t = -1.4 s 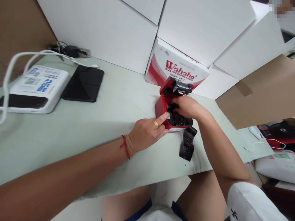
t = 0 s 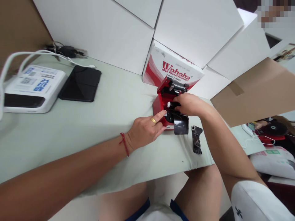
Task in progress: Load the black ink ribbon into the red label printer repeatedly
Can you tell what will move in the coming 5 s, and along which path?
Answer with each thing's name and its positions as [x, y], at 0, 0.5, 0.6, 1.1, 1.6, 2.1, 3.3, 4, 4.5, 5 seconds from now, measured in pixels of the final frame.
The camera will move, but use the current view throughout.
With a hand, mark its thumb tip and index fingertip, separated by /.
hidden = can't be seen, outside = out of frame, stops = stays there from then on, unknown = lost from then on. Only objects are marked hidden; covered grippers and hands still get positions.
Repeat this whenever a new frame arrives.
black ink ribbon roll: [177, 115] [177, 118] [176, 118] [178, 117] [180, 117] [184, 115] [185, 115] [201, 118] [187, 137] [189, 138]
left hand: [163, 125]/[157, 129] [163, 128]/[162, 132] [163, 129]/[161, 132] [163, 129]/[160, 133] [158, 121]/[156, 126] [157, 125]/[157, 130] stops
right hand: [177, 108]/[173, 107] [172, 110]/[165, 111] [172, 109]/[165, 110] [178, 85]/[173, 83] [180, 109]/[171, 110] [179, 111]/[171, 112] [179, 108]/[174, 110] [205, 114]/[200, 108] [193, 129]/[189, 125] [203, 135]/[199, 131]

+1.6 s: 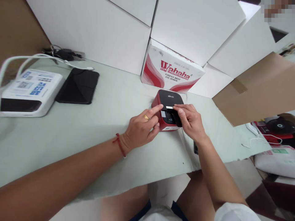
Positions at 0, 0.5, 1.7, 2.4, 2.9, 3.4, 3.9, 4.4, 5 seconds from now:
black ink ribbon roll: [195, 148] [195, 148] [195, 148] [195, 148] [195, 148] [201, 144] [180, 113] [172, 113] [174, 116]
black ink ribbon roll: [177, 118] [180, 117] [182, 117] [198, 120] [187, 139] stops
left hand: [157, 122]/[155, 128] [156, 126]/[156, 132] [156, 126]/[155, 131] [156, 126]/[156, 129] [156, 126]/[156, 130] [156, 125]/[156, 130] [156, 125]/[155, 130] [156, 126]/[156, 129] [158, 126]/[167, 119]
right hand: [180, 109]/[171, 111] [179, 112]/[170, 112] [179, 108]/[174, 110] [206, 114]/[201, 107] [194, 129]/[190, 125] [205, 135]/[201, 132] [182, 107]/[174, 102] [169, 106]/[166, 109] [175, 107]/[169, 105]

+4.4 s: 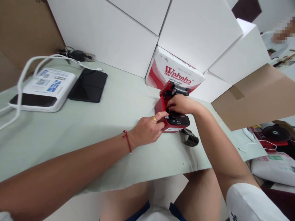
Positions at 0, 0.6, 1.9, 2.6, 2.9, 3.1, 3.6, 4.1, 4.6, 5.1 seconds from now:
black ink ribbon roll: [176, 114] [178, 117] [178, 119] [178, 119] [183, 121] [186, 117] [181, 117] [182, 114] [200, 138] [197, 144]
left hand: [159, 126]/[159, 129] [161, 126]/[170, 119] [161, 127]/[174, 122] [156, 123]/[168, 120] [156, 124]/[168, 120] [154, 123]/[166, 120] [156, 125]/[164, 123] [156, 126]/[162, 127] [157, 125]/[160, 128] [157, 126]/[160, 129]
right hand: [171, 108]/[168, 111] [177, 110]/[171, 108] [179, 111]/[172, 111] [177, 119]/[172, 114] [180, 126]/[174, 120] [181, 129]/[173, 126] [180, 109]/[175, 110] [186, 111]/[181, 107] [200, 128]/[196, 126] [187, 137]/[182, 132]

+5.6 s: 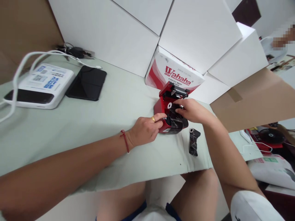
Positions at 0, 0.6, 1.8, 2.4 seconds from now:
black ink ribbon roll: [175, 115] [176, 121] [187, 117] [192, 113]
left hand: [156, 126]/[158, 129] [156, 127]/[159, 129] [154, 126]/[163, 124] [152, 125]/[158, 130]
right hand: [178, 110]/[171, 106] [172, 113]/[167, 113] [181, 112]/[171, 115] [181, 128]/[174, 127]

